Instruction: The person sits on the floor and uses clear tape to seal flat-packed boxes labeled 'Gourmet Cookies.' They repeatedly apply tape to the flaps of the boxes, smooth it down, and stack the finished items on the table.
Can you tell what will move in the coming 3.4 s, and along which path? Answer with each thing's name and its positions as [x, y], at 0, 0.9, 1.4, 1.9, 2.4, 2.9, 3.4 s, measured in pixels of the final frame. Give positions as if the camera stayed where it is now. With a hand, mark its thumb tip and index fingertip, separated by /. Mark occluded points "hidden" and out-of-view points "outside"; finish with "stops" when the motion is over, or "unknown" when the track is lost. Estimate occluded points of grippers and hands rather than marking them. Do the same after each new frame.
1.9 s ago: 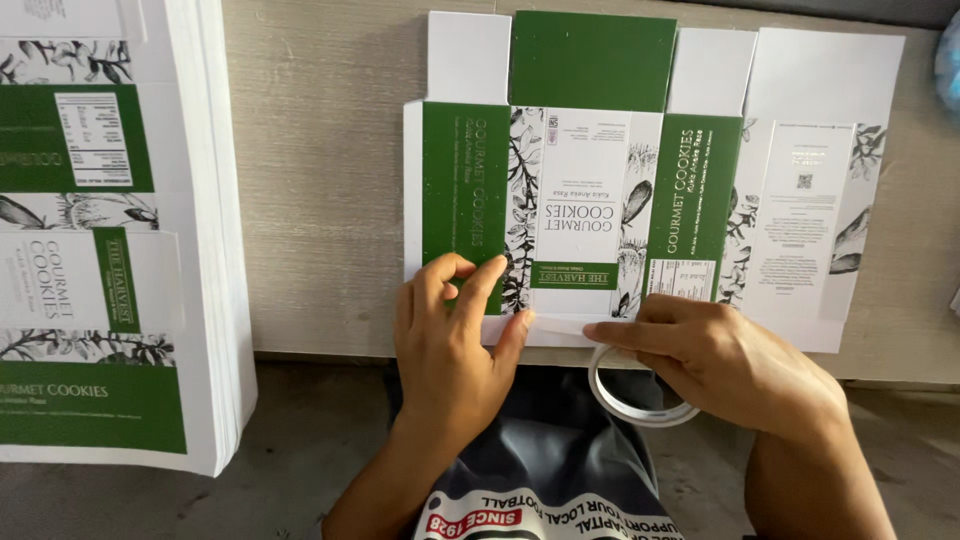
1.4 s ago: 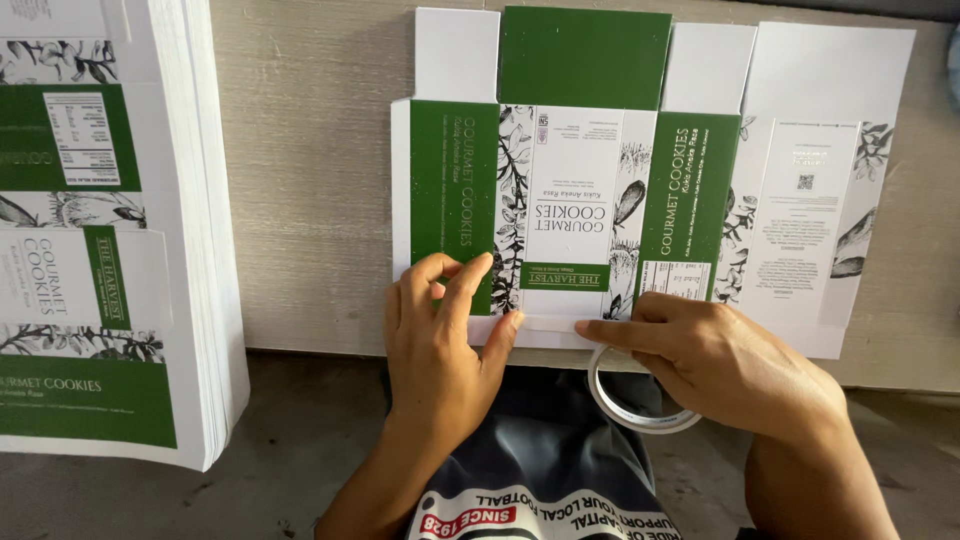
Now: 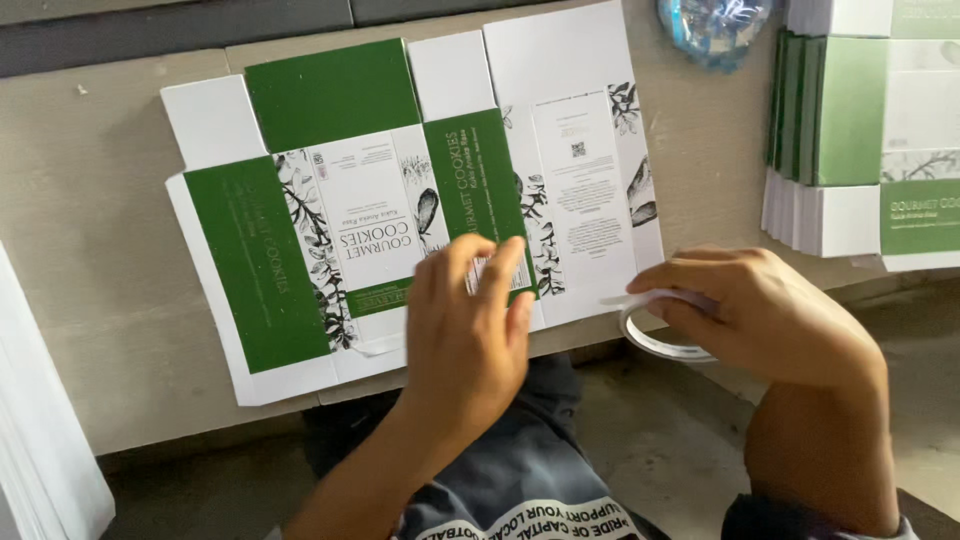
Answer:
roll of clear tape: [675, 327] [655, 332] [696, 323] [698, 325] [713, 314] [760, 414] [686, 277]
left hand: [522, 301]/[513, 254] [577, 293]/[562, 245] [570, 299]/[566, 244] [567, 289]/[574, 248] [632, 281]/[627, 234] [638, 284]/[626, 242] [372, 414]/[339, 413]
right hand: [661, 309]/[637, 299] [630, 300]/[601, 290] [685, 296]/[630, 296] [671, 303]/[629, 293] [708, 287]/[687, 274] [741, 369]/[720, 359] [724, 242]/[713, 236]

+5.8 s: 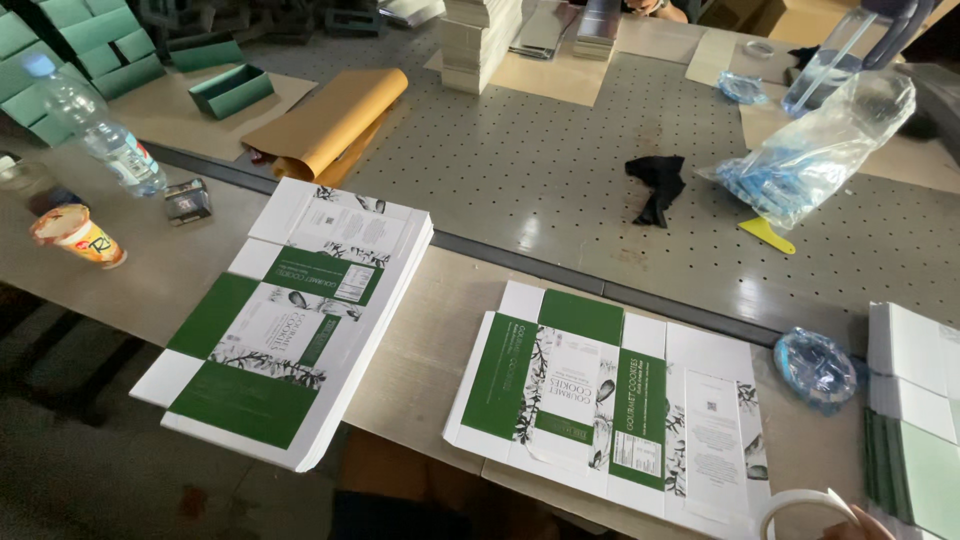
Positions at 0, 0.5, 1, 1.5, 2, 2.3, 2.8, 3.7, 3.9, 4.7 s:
roll of clear tape: [807, 521] [837, 534] [615, 432] [492, 375] [482, 353] [499, 345] [480, 390] [497, 365] [515, 322] [520, 326]
right hand: [936, 462]/[905, 474] outside/[889, 526] [615, 435]/[604, 421] [478, 356]/[470, 365] [500, 313]/[481, 311] [505, 302]/[496, 304] [466, 388]/[471, 406] [462, 375]/[468, 374] [482, 337]/[494, 337] [486, 334]/[500, 323]

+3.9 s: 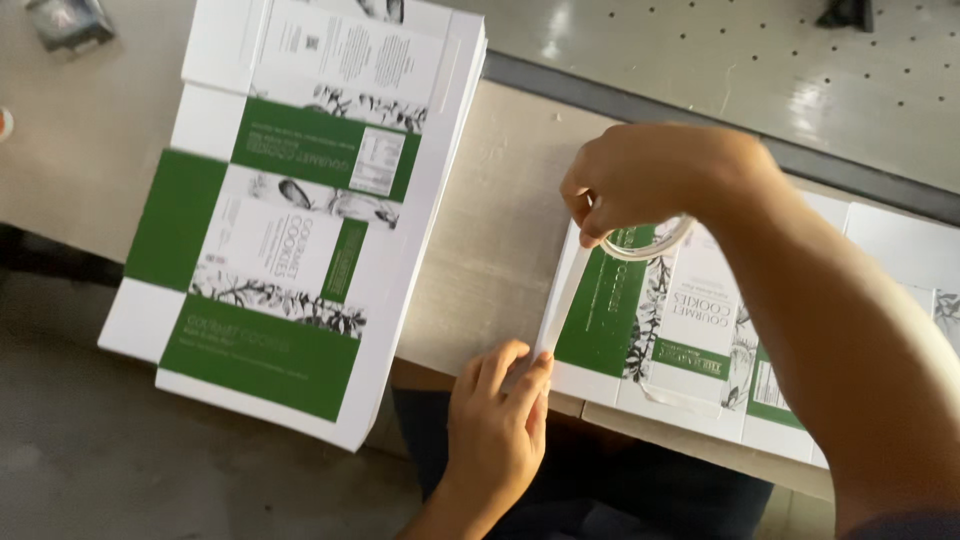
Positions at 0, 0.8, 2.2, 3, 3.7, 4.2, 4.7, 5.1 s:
roll of clear tape: [642, 228] [633, 222] hidden [702, 420] [699, 404] [689, 414] [954, 306] outside
left hand: [540, 388]/[550, 365] [539, 381]/[550, 363] [573, 277]/[581, 240] [580, 281]/[583, 236] [573, 351]/[576, 276] [570, 407]/[572, 243] [803, 300]/[766, 298] [839, 259]/[850, 251]
right hand: [586, 252]/[603, 249] [578, 234]/[599, 215] [558, 199]/[562, 208] [724, 384]/[698, 375] [732, 376]/[709, 372] [727, 391]/[704, 367] outside outside/[935, 268]

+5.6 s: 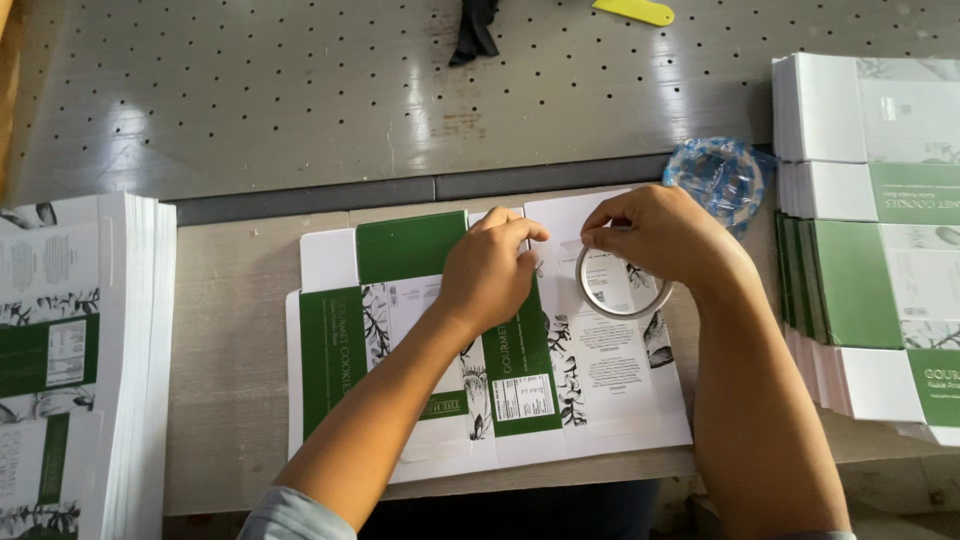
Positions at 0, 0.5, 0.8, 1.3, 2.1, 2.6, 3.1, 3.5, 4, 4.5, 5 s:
roll of clear tape: [624, 276] [610, 278] [611, 278] [633, 271] [639, 276] [636, 277] [634, 277] [651, 273] [663, 273] stops
left hand: [531, 264]/[544, 250] [537, 256]/[547, 249] [533, 256]/[546, 248] [539, 253]/[542, 266] [525, 256]/[545, 228] [536, 253]/[547, 236] [550, 254]/[544, 235] [552, 255]/[546, 235] [551, 257]/[546, 234] [551, 256]/[547, 235] [548, 254]/[549, 227]
right hand: [592, 250]/[588, 244] [575, 252]/[572, 247] [577, 255]/[570, 248] [592, 243]/[591, 253] [597, 244]/[595, 260] [595, 244]/[594, 262] [594, 244]/[591, 262] [636, 242]/[602, 253] [648, 242]/[610, 257] stops

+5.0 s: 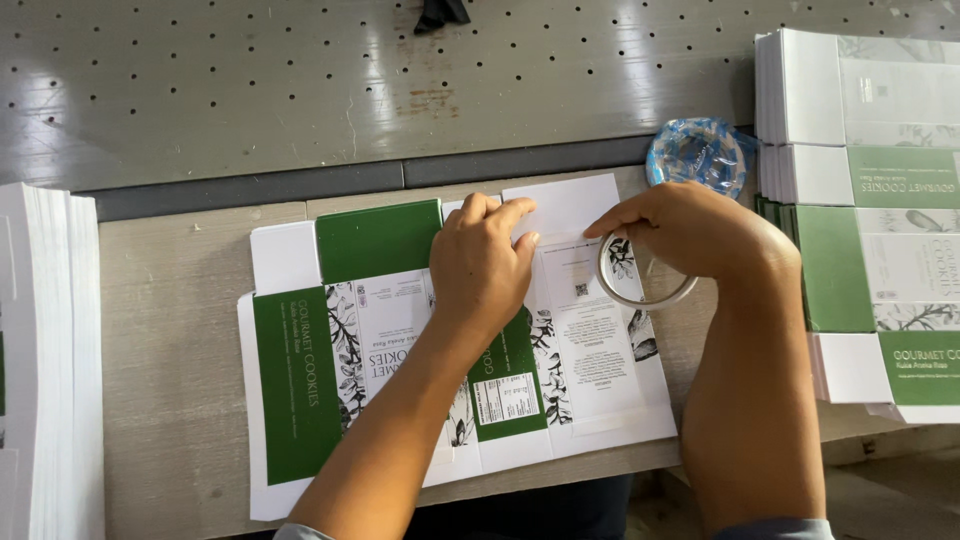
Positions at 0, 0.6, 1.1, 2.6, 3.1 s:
roll of clear tape: [646, 264] [656, 257] [667, 262] [660, 245] [635, 294]
left hand: [529, 244]/[530, 215] [584, 243]/[586, 161] [608, 238]/[577, 157] [484, 243]/[498, 186] [307, 466]/[226, 444]
right hand: [630, 232]/[592, 248] [653, 227]/[632, 217] [668, 231]/[651, 233] [651, 238]/[643, 219] [617, 278]/[559, 262]

